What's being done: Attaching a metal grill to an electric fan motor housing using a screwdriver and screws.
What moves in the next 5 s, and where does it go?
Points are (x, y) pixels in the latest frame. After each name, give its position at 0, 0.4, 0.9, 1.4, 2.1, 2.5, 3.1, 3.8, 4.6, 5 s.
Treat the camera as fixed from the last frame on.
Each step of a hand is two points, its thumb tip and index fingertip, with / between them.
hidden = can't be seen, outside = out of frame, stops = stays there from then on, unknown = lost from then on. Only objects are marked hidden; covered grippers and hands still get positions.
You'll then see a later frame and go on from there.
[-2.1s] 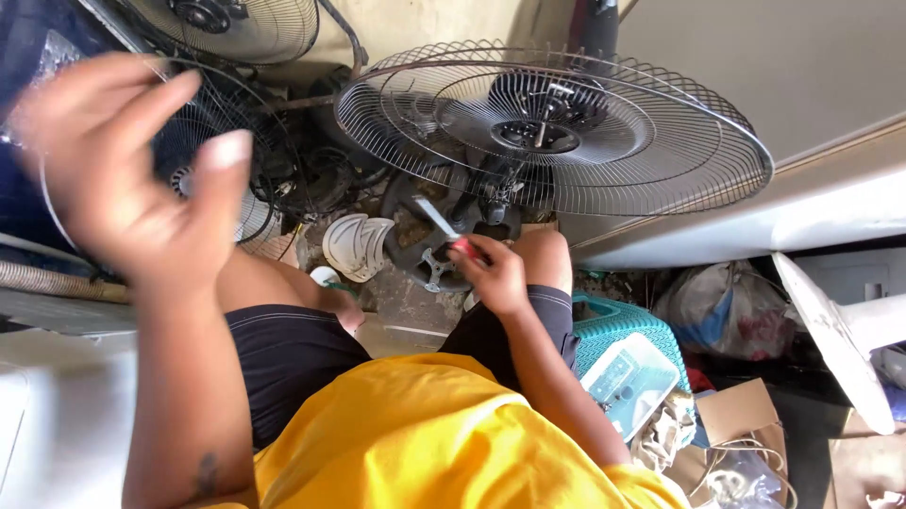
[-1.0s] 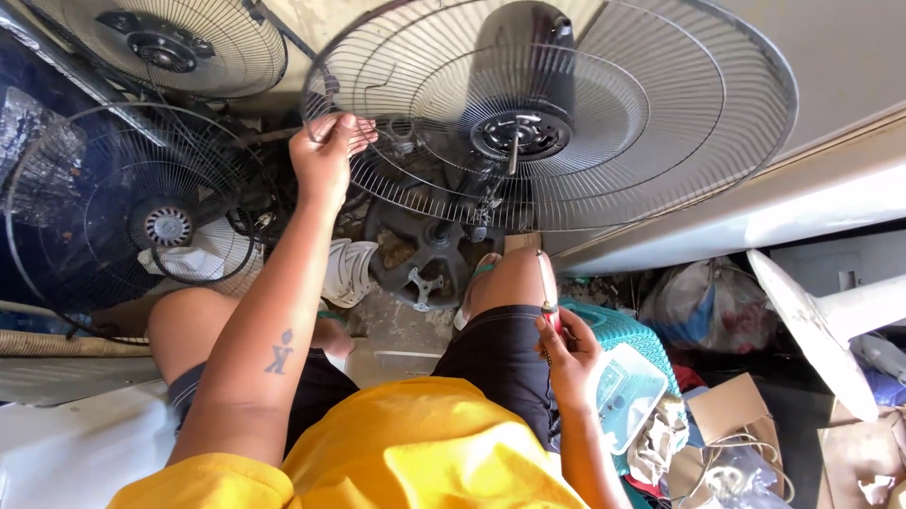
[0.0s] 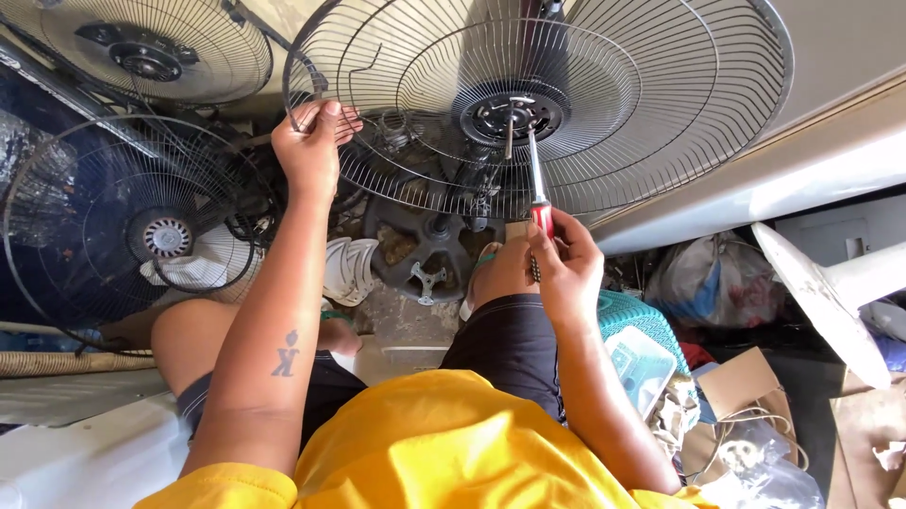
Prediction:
red flag-patterned screwdriver: (539, 204) (535, 201) (538, 192) (534, 188) (531, 190) (540, 184) stops
black wire fan grill on motor housing: (531, 99) (533, 101) (533, 97) (531, 99) (534, 97) (531, 99) (531, 113) stops
right hand: (534, 230)/(542, 214) (530, 228)/(538, 210) (533, 220)/(539, 199) (529, 215)/(536, 196) (527, 217)/(533, 198) (532, 211)/(541, 190) stops

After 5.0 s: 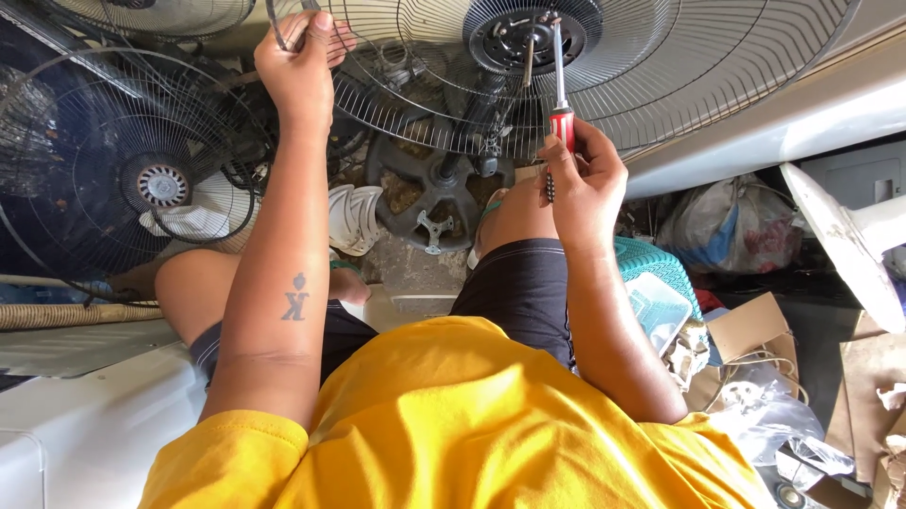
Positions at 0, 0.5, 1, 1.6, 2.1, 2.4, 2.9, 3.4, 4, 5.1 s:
red flag-patterned screwdriver: (562, 110) (561, 112) (561, 110) (558, 105) (564, 105) (560, 103) (553, 103) (551, 102) (554, 92) (548, 85)
right hand: (554, 143)/(565, 121) (553, 144)/(565, 121) (554, 143)/(564, 122) (552, 135)/(559, 114) (581, 113)/(565, 107) (586, 108)/(551, 100) (575, 97)/(536, 96) (581, 90)/(537, 93) (562, 104)/(549, 97) (571, 92)/(541, 91)

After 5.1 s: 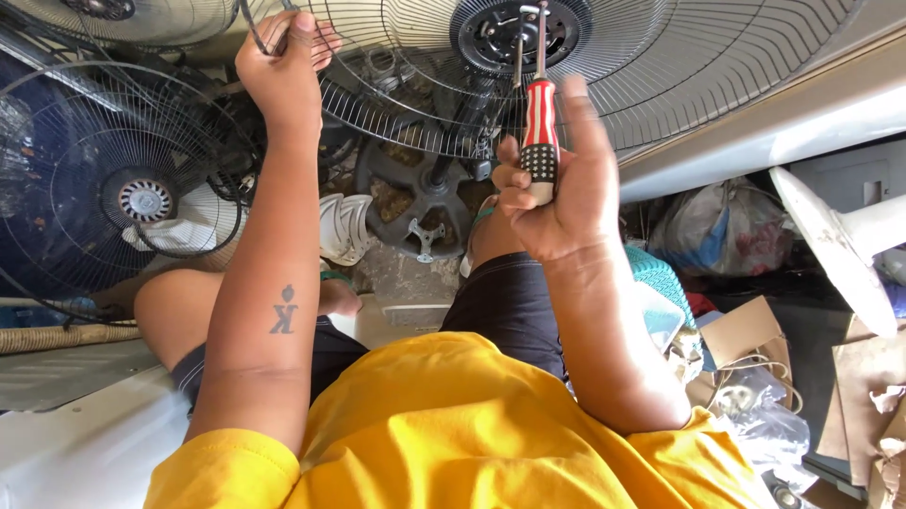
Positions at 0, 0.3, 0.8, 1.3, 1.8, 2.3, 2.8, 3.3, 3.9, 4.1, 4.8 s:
red flag-patterned screwdriver: (541, 99) (533, 97) (534, 102) (534, 99) (519, 108) (530, 107) stops
black wire fan grill on motor housing: (542, 33) (541, 36) (539, 37) (537, 12) (532, 17) (520, 28) (522, 25) (521, 28) (523, 31) (527, 29) (533, 19)
left hand: (307, 15)/(310, 14) (305, 18)/(311, 20) (305, 21)/(310, 25) (302, 19)/(311, 26) (310, 35)/(308, 37) stops
right hand: (564, 107)/(534, 104) (559, 108)/(513, 118) (572, 105)/(520, 126) (525, 104)/(515, 125) (524, 116)/(507, 135) (531, 115)/(533, 139) (533, 113)/(522, 133) (540, 107)/(506, 133) (524, 115)/(517, 135) (536, 114)/(514, 132) (542, 99)/(510, 123)

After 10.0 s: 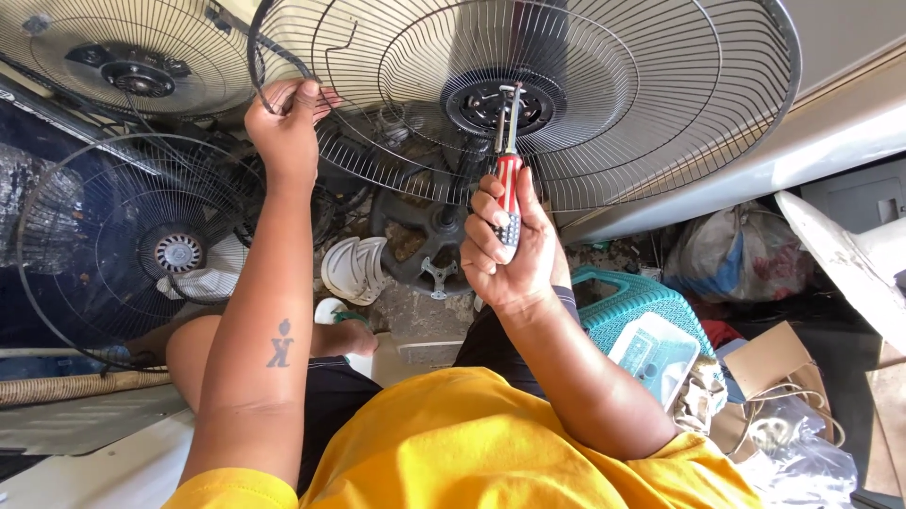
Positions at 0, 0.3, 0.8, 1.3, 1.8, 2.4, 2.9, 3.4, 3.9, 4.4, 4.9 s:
red flag-patterned screwdriver: (508, 168) (512, 166) (506, 170) (508, 168) (504, 171) (504, 172) (472, 221) (584, 274) (691, 268) (741, 231) (754, 188)
left hand: (316, 81)/(315, 84) (318, 87)/(319, 90) (319, 88)/(318, 91) (316, 90)/(317, 93) (316, 93)/(317, 94) (316, 91)/(317, 92) (321, 91)/(324, 93) (324, 99)/(326, 97) (320, 106)/(325, 100) (320, 103)/(326, 99) (313, 100)/(315, 96)
right hand: (532, 170)/(506, 192) (535, 172)/(511, 190) (514, 175)/(495, 192) (519, 164)/(499, 192) (510, 170)/(498, 197) (516, 172)/(503, 204) (476, 224)/(471, 244) (569, 278)/(569, 281) (682, 263)/(673, 272) (711, 211)/(720, 208) (695, 183)/(727, 178)

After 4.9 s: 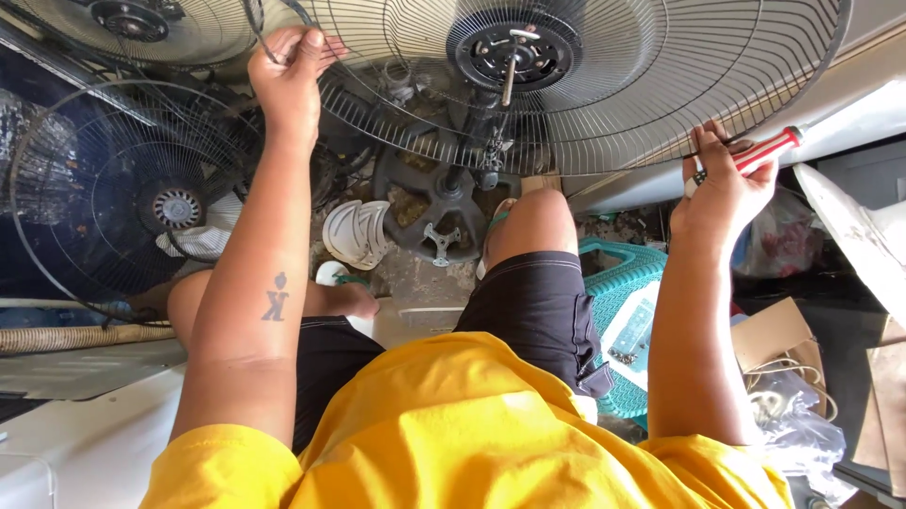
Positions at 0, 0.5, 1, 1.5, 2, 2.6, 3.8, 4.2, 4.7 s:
red flag-patterned screwdriver: (776, 146) (771, 147) (798, 121) (789, 129) (801, 115) (791, 132) (683, 259) (508, 248) (541, 258)
left hand: (318, 36)/(320, 34) (318, 34)/(319, 33) (318, 41)/(323, 39) (315, 35)/(318, 33) (315, 37)/(319, 38) (320, 29)/(321, 18) (290, 231)/(291, 233) (423, 276)/(423, 261) (445, 291)/(451, 269)
right hand: (714, 140)/(748, 136) (713, 139)/(739, 148) (729, 120)/(760, 119) (720, 122)/(751, 130) (729, 115)/(771, 108) (726, 131)/(760, 130) (619, 266)/(633, 277) (476, 278)/(487, 272) (515, 292)/(527, 278)

